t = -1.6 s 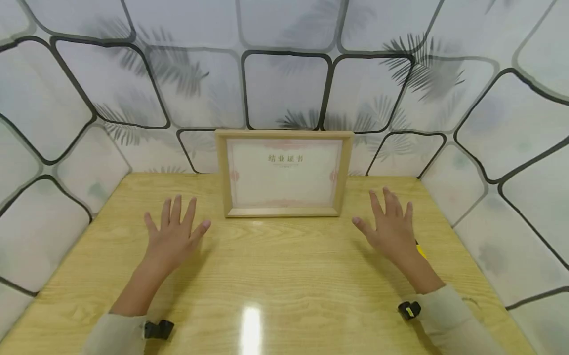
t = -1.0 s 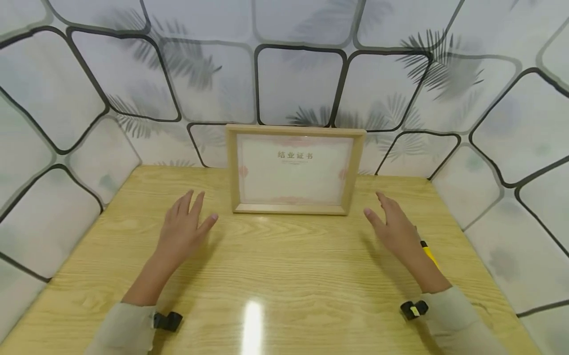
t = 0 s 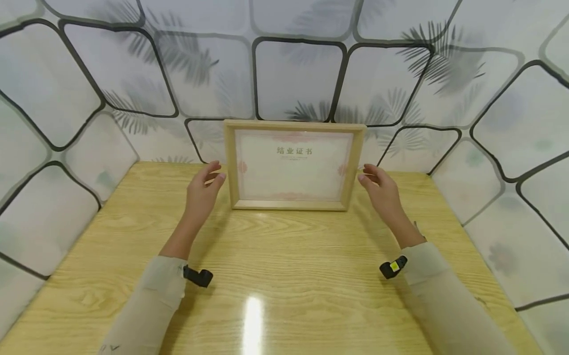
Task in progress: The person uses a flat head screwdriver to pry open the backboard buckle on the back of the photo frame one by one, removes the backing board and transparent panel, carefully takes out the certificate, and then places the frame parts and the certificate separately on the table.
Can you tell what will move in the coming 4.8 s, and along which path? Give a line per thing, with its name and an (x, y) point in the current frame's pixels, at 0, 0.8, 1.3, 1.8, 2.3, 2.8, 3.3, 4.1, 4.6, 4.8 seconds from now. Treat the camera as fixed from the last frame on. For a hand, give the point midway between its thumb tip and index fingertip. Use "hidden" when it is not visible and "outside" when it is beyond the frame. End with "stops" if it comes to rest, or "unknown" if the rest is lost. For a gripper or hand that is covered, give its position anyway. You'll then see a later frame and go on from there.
wooden photo frame with certificate: (293, 166) (293, 166) (293, 167) (294, 170) (293, 172) (293, 173) (294, 177) (294, 181) (293, 189) (294, 195)
left hand: (222, 167) (228, 151) (228, 152) (225, 153) (223, 147) (222, 144) (218, 147) (216, 155) (212, 171) (210, 183)
right hand: (361, 170) (357, 158) (357, 159) (361, 162) (368, 156) (371, 154) (375, 155) (378, 162) (382, 177) (383, 188)

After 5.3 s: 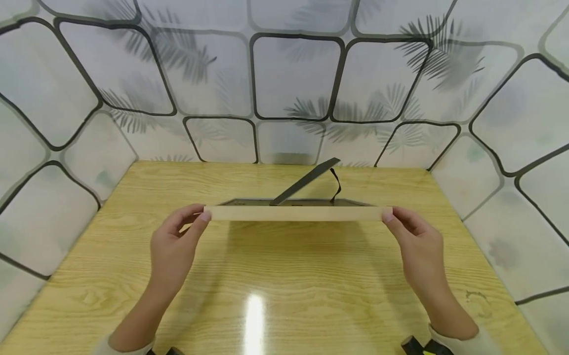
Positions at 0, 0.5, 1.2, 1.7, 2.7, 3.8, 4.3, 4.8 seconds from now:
wooden photo frame with certificate: (295, 207) (300, 214) (295, 215) (294, 216) (292, 217) (293, 221) stops
left hand: (208, 210) (218, 229) (226, 239) (228, 244) (226, 242) (217, 239) (220, 236) (222, 227)
right hand: (384, 212) (381, 231) (369, 239) (361, 243) (357, 249) (360, 209) (355, 194) (360, 200)

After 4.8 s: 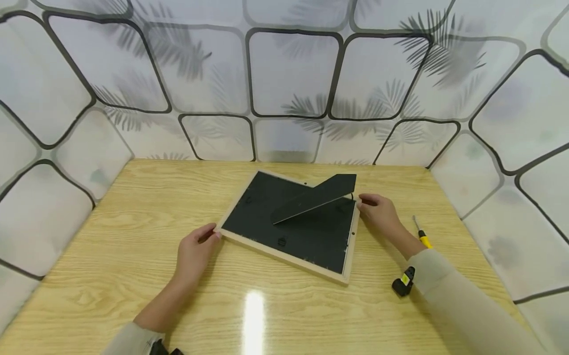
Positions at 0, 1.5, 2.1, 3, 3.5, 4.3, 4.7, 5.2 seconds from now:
left hand: (218, 227) (231, 228) (238, 213) (253, 196) (252, 209) (251, 215) stops
right hand: (358, 199) (347, 215) (347, 230) (346, 247) (348, 214) (332, 239) (329, 254) (329, 257)

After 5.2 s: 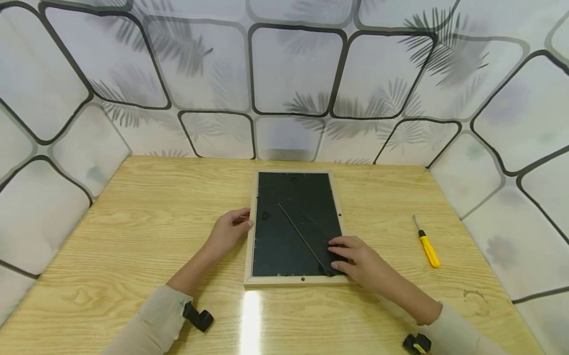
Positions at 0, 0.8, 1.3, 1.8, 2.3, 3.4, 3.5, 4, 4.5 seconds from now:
yellow-handled flat head screwdriver: (426, 243) (426, 243) (426, 243) (424, 242) (416, 240) (354, 203) (349, 201) (326, 197) (307, 197)
right hand: (330, 257) (401, 227) (427, 238) (421, 244) (419, 244) (358, 207) (354, 205) (330, 201) (312, 201)

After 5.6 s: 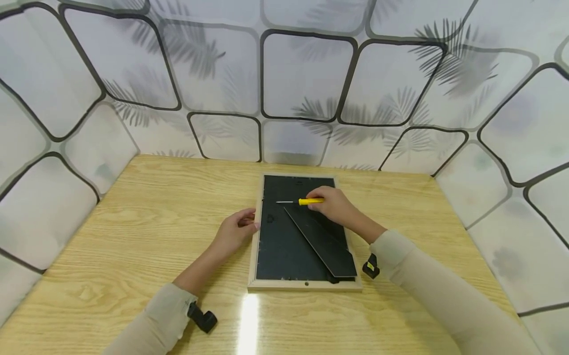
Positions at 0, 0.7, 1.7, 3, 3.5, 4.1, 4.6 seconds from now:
yellow-handled flat head screwdriver: (301, 201) (294, 200) (288, 200) (278, 185) (269, 181) (271, 181) (281, 187)
right hand: (307, 203) (301, 200) (295, 201) (278, 181) (268, 179) (269, 178) (285, 180)

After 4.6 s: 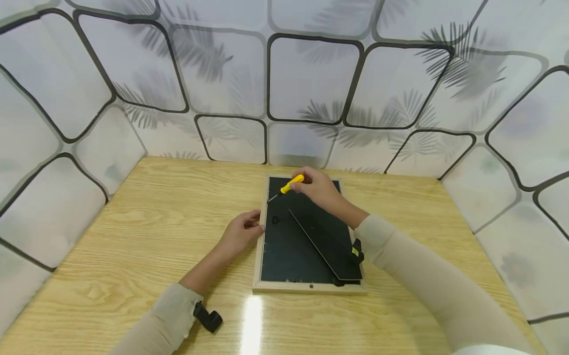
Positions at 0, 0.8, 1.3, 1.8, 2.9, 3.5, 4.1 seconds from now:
yellow-handled flat head screwdriver: (286, 188) (297, 201) (320, 195) (325, 207) (340, 196) (352, 218) (356, 198)
left hand: (263, 218) (263, 218) (263, 218) (266, 213) (252, 241) (255, 213) (238, 219)
right hand: (290, 182) (306, 201) (328, 198) (333, 209) (348, 199) (361, 220) (363, 201)

